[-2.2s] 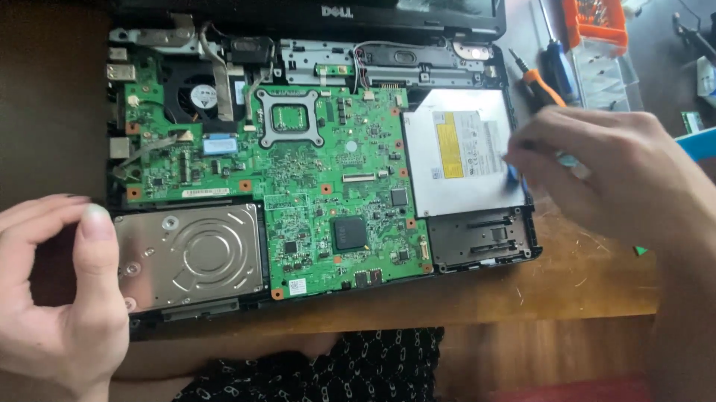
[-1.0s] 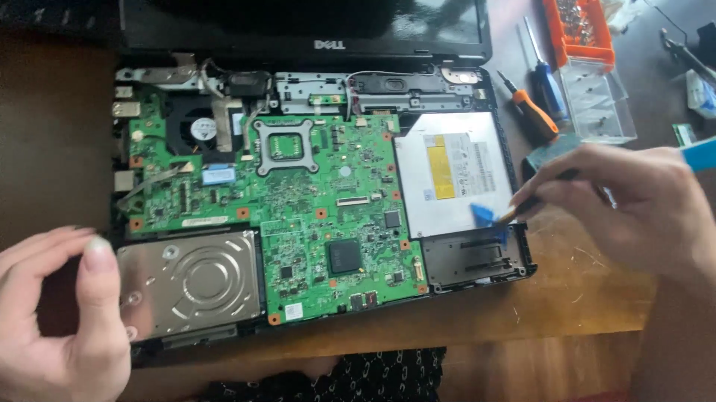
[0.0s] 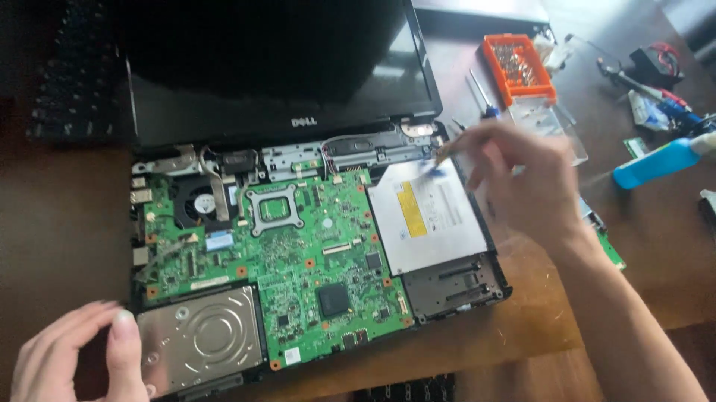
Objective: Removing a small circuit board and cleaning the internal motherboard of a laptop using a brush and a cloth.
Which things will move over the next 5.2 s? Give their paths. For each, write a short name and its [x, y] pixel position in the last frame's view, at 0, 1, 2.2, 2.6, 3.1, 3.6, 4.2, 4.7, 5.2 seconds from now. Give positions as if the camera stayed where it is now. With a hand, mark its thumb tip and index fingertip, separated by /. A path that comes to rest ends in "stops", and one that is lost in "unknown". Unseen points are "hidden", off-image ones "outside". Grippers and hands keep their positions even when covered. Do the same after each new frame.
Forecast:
small brush with blue bristles and black handle: [454, 146] [461, 130] [462, 109] [460, 117] [470, 115] [473, 123] [474, 118] [477, 120] [484, 125]
left hand: [122, 315]/[117, 310] [123, 313]/[122, 312] [120, 308]/[120, 313] [120, 308]/[120, 312] [115, 313]/[116, 312] [99, 314]/[103, 311] stops
right hand: [474, 143]/[458, 145] [480, 99]/[474, 107] [469, 91]/[469, 104] [469, 94]/[463, 102] [491, 80]/[490, 96] [481, 94]/[486, 112] [483, 93]/[485, 109] [484, 92]/[488, 109] [493, 87]/[493, 107]

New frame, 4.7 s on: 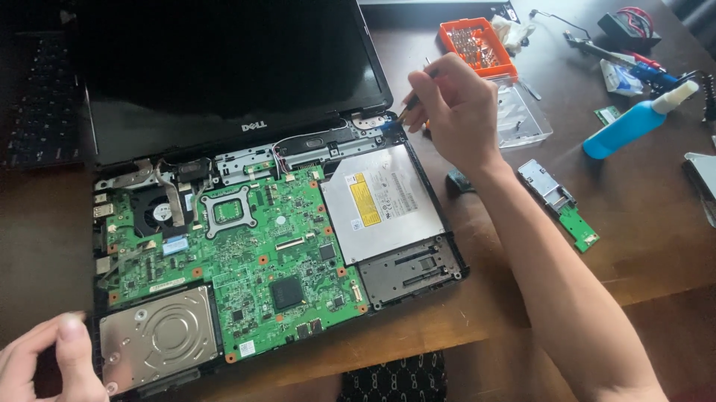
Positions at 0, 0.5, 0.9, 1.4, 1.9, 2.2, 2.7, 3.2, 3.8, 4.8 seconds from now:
small brush with blue bristles and black handle: [412, 104] [419, 108] [411, 104] [386, 118] [343, 134] [325, 108] [234, 133] [78, 161] [41, 229] [93, 301]
left hand: [72, 322]/[76, 320] [72, 321]/[76, 320] [71, 323]/[73, 320] [72, 321]/[77, 320] [75, 323]/[82, 321] [73, 322]/[82, 326] [73, 330]/[78, 334] [67, 334]/[72, 340] [46, 343]/[74, 340] [32, 352]/[75, 340]
right hand: [411, 75]/[422, 92] [419, 69]/[425, 89] [410, 75]/[422, 93] [386, 91]/[393, 107] [348, 112]/[356, 122] [312, 85]/[342, 98] [216, 137]/[246, 136] [30, 148]/[88, 151] outside/[39, 201] [84, 287]/[90, 296]

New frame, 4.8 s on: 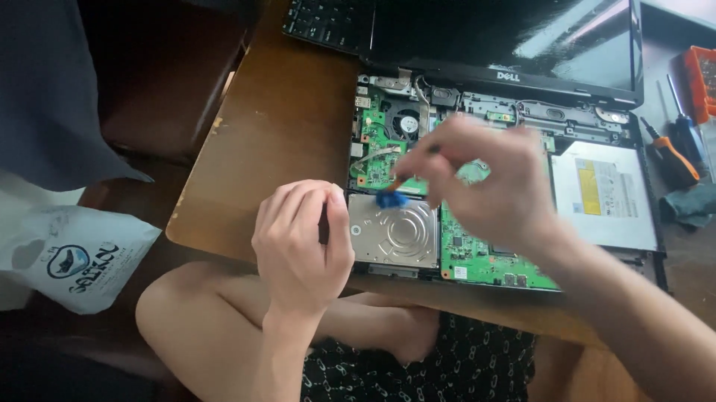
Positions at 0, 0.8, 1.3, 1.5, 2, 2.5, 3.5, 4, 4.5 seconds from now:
small brush with blue bristles and black handle: [409, 173] [433, 184] [404, 222] [456, 175] [461, 100] [445, 66] [437, 71] [477, 72] [499, 124]
right hand: [408, 158]/[408, 168] [437, 164]/[435, 173] [405, 203]/[412, 211] [457, 163]/[461, 177] [475, 67]/[493, 91] [439, 37]/[453, 53] [436, 53]/[450, 69] [476, 52]/[492, 68] [508, 98]/[513, 107]

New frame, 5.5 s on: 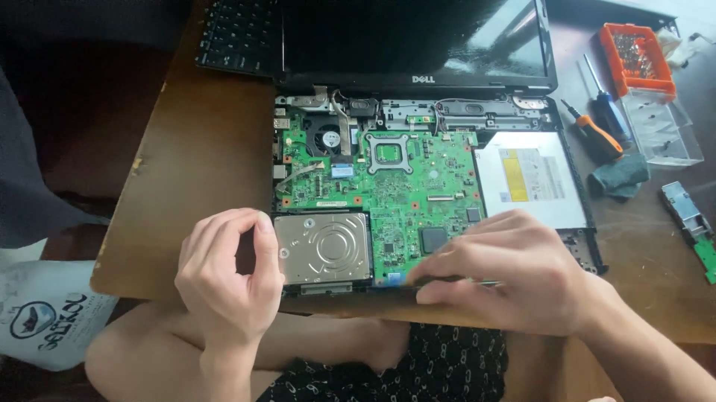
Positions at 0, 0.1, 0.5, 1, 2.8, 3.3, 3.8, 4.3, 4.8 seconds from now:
small brush with blue bristles and black handle: [434, 280] [416, 263] [476, 110] [477, 166] [541, 299] [590, 230] [588, 262] [586, 259] [636, 263]
right hand: [420, 281]/[422, 276] [430, 229]/[429, 242] [482, 104]/[496, 121] [513, 152]/[512, 168] [579, 311]/[574, 317] [628, 238]/[624, 268] [641, 249]/[639, 265] [631, 249]/[637, 261] [702, 236]/[690, 263]

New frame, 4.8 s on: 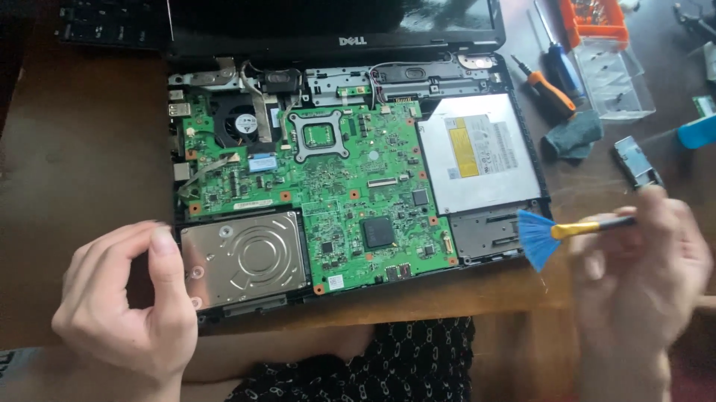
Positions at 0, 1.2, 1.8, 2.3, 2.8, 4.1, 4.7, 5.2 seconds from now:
small brush with blue bristles and black handle: [586, 228] [504, 124] [504, 148] [517, 62] outside outside outside outside
right hand: [651, 195]/[639, 224] [536, 102]/[538, 126] [556, 111]/[549, 142] [526, 42]/[530, 68] outside outside outside [665, 269]/[670, 235]

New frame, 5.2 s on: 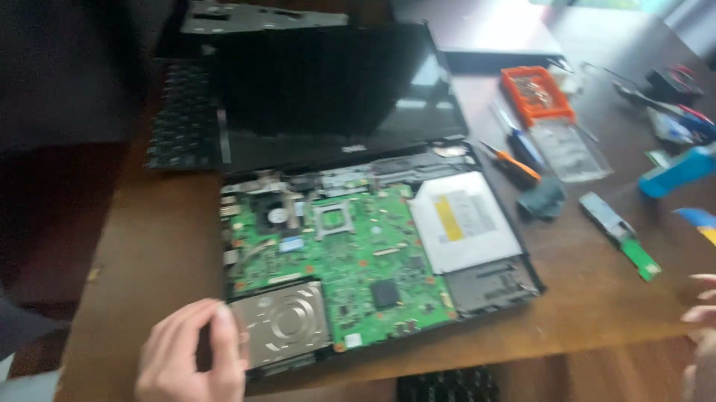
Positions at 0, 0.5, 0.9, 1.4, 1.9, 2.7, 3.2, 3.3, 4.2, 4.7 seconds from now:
small brush with blue bristles and black handle: [707, 230] [610, 219] stops
blue-grey cleaning cloth: [541, 200] [541, 200] [542, 204] [540, 340] [468, 396] outside outside outside [474, 401] [484, 380]
left hand: [215, 308]/[220, 308] [216, 309]/[220, 308] [200, 312]/[180, 299] outside [443, 399]/[445, 388] outside/[454, 394] outside outside outside/[451, 392] outside/[477, 390]
right hand: [679, 315]/[675, 280] [608, 238]/[618, 229] [551, 192]/[555, 199] [580, 334]/[573, 344] outside outside/[445, 378] outside outside outside/[493, 396] outside/[491, 382]

